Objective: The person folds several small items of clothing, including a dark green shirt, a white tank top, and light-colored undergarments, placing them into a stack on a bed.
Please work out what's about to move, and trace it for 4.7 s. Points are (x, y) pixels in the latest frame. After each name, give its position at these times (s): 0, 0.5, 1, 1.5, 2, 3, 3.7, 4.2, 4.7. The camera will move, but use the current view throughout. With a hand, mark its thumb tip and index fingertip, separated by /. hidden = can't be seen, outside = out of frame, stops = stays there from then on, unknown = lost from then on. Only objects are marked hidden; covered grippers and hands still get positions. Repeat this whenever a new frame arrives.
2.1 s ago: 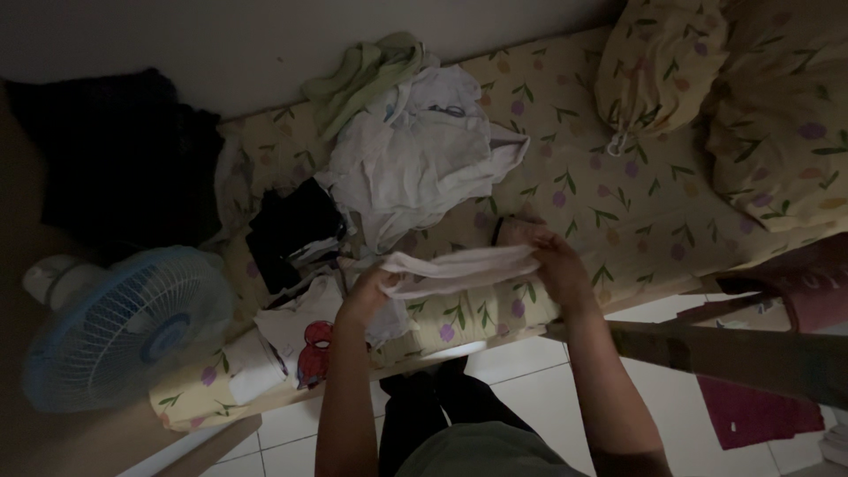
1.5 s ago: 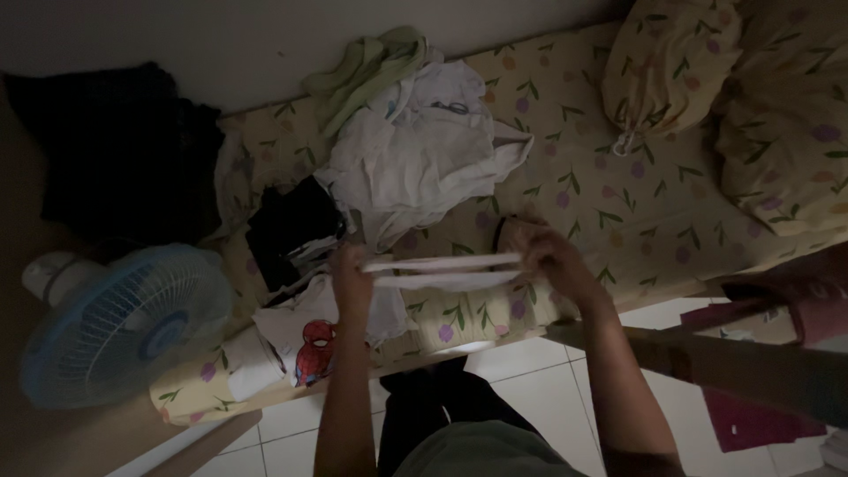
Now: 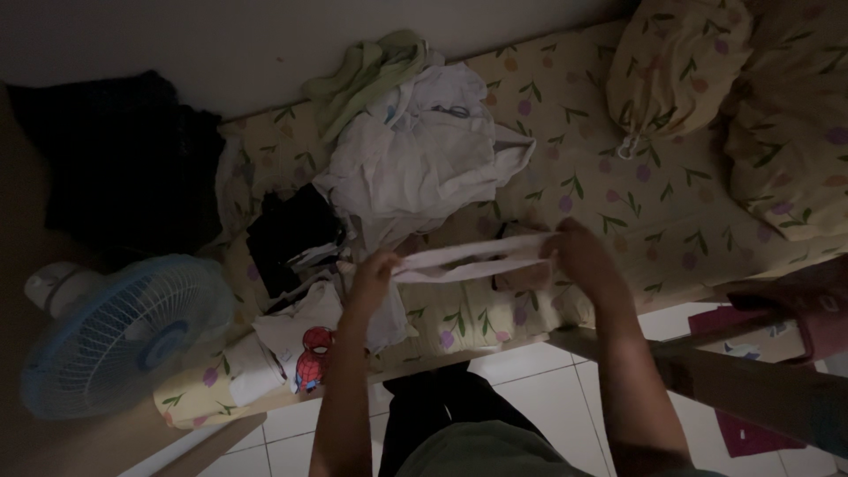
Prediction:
pale pink-white underwear: (470, 260) (478, 277) (464, 263) (464, 278) (465, 242) (469, 227) (455, 278) (447, 270) (452, 279)
left hand: (388, 265)/(394, 260) (404, 298)/(412, 294) (356, 277)/(348, 280) (346, 282)/(347, 276) (383, 293)/(385, 285) (369, 268)/(368, 260) (386, 288)/(380, 290) (446, 297)/(449, 272) (453, 303)/(440, 275)
right hand: (564, 248)/(549, 249) (572, 238)/(559, 246) (571, 248)/(566, 248) (581, 249)/(577, 247) (570, 248)/(567, 239) (581, 222)/(579, 210) (523, 247)/(527, 246) (460, 291)/(470, 263) (459, 306)/(480, 267)

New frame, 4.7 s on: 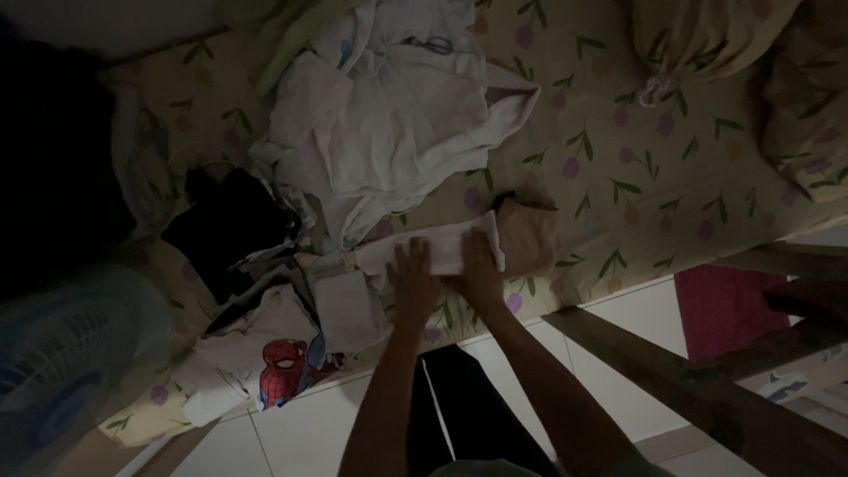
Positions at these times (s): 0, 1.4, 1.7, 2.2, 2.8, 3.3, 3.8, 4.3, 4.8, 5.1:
pale pink-white underwear: (436, 250) (449, 265) (447, 272) (448, 275) (447, 272) (441, 267) (434, 272) (536, 224) (523, 211) (603, 168)
peach underwear with black waistband: (527, 236) (527, 236) (527, 236) (527, 236) (527, 236) (527, 236) (527, 236) (514, 215) (502, 207) (573, 172)
left hand: (438, 277)/(423, 246) (420, 305)/(419, 299) (414, 283)/(410, 276) (421, 267)/(416, 254) (424, 309)/(425, 301) (418, 271)/(408, 271) (433, 270)/(430, 269) (506, 234)/(484, 218) (515, 253)/(500, 236) (509, 235)/(507, 223)
right hand: (444, 280)/(468, 236) (480, 313)/(453, 302) (464, 290)/(467, 282) (474, 278)/(479, 273) (476, 321)/(461, 307) (463, 262)/(469, 250) (443, 279)/(448, 258) (531, 246)/(558, 234) (528, 224)/(537, 219) (623, 171)/(629, 168)

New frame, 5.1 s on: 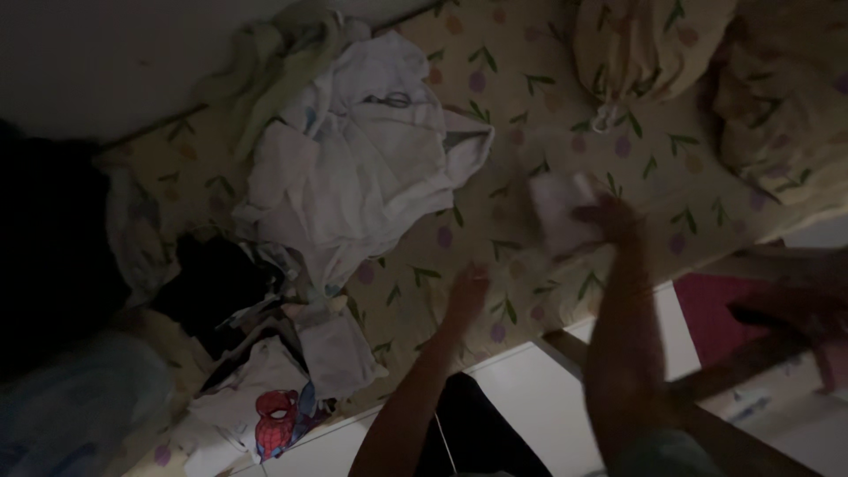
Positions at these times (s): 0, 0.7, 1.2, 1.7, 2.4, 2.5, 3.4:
pale pink-white underwear: (563, 211) (603, 229) stops
peach underwear with black waistband: (537, 216) (569, 233) stops
light green garment: (272, 73) (272, 73) (272, 73) (290, 91) (450, 206) (449, 202) (424, 220)
white garment with colorful print: (311, 113) (311, 113) (310, 90) (308, 64) (362, 177) (358, 184) (333, 242)
left hand: (487, 279)/(484, 268) (376, 305)/(364, 307) (383, 302)/(372, 306) (377, 291)/(371, 298) (391, 306)/(380, 297) (398, 315)/(391, 306) (404, 326)/(401, 296)
right hand: (585, 209)/(593, 205) (392, 171)/(392, 160) (268, 141)/(263, 77) (299, 136)/(305, 103) (470, 274)/(477, 256) (479, 266)/(483, 249) (417, 350)/(446, 309)

